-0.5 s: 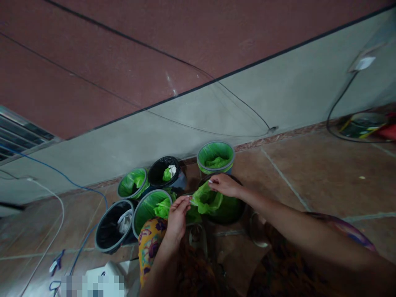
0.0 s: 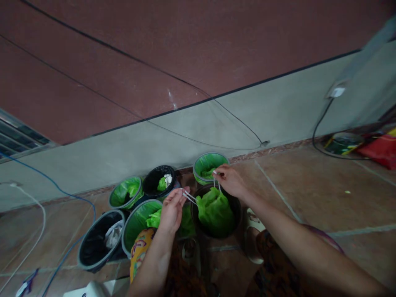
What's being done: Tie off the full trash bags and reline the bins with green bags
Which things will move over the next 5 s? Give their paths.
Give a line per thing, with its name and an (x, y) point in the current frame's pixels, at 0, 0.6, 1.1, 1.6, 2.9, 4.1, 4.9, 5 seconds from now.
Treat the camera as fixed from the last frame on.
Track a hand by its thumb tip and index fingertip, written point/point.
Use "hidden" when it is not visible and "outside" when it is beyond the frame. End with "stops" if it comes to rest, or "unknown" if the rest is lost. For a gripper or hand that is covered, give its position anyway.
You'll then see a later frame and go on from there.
left hand: (186, 191)/(185, 192) (201, 170)/(201, 172) (210, 190)/(213, 194) (199, 186)/(201, 190) (206, 199)/(210, 199) (199, 196)/(203, 194) (207, 194)/(206, 194) (208, 198)/(209, 197)
right hand: (214, 174)/(214, 177) (198, 186)/(201, 184) (204, 171)/(207, 172) (207, 171)/(211, 171) (212, 191)/(206, 193) (214, 186)/(212, 188) (205, 193)/(208, 198) (204, 193)/(207, 198)

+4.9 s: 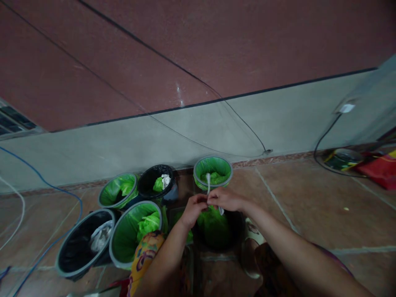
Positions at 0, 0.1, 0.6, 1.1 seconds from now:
right hand: (208, 203)/(211, 208) (207, 202)/(210, 208) (208, 195)/(212, 202) (210, 187)/(203, 186)

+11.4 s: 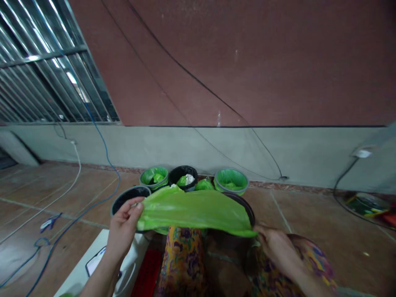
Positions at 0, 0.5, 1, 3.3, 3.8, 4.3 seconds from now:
empty green bin liner: (195, 211) (183, 264) (187, 247) (199, 234) (196, 252) (198, 250)
left hand: (146, 206)/(145, 201) (132, 274)/(133, 264) (180, 201)/(185, 198) (153, 193)/(153, 193) (158, 221)/(163, 219) (149, 217)/(152, 216)
right hand: (260, 234)/(253, 237) (240, 257)/(236, 256) (217, 208)/(212, 216) (238, 185)/(236, 190) (234, 225)/(225, 233) (241, 211)/(243, 213)

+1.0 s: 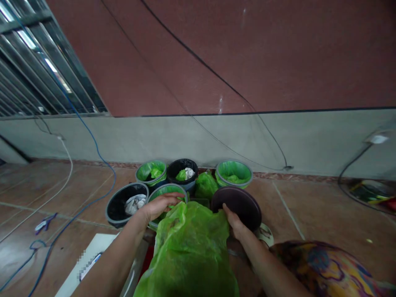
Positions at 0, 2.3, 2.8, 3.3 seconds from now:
empty green bin liner: (191, 252) (204, 237) (202, 259) (203, 257)
left hand: (181, 202)/(186, 197) (149, 193)/(150, 193) (157, 227)/(163, 222) (146, 222)/(149, 220)
right hand: (222, 205)/(217, 214) (246, 180)/(243, 185) (242, 225)/(232, 233) (250, 209)/(251, 210)

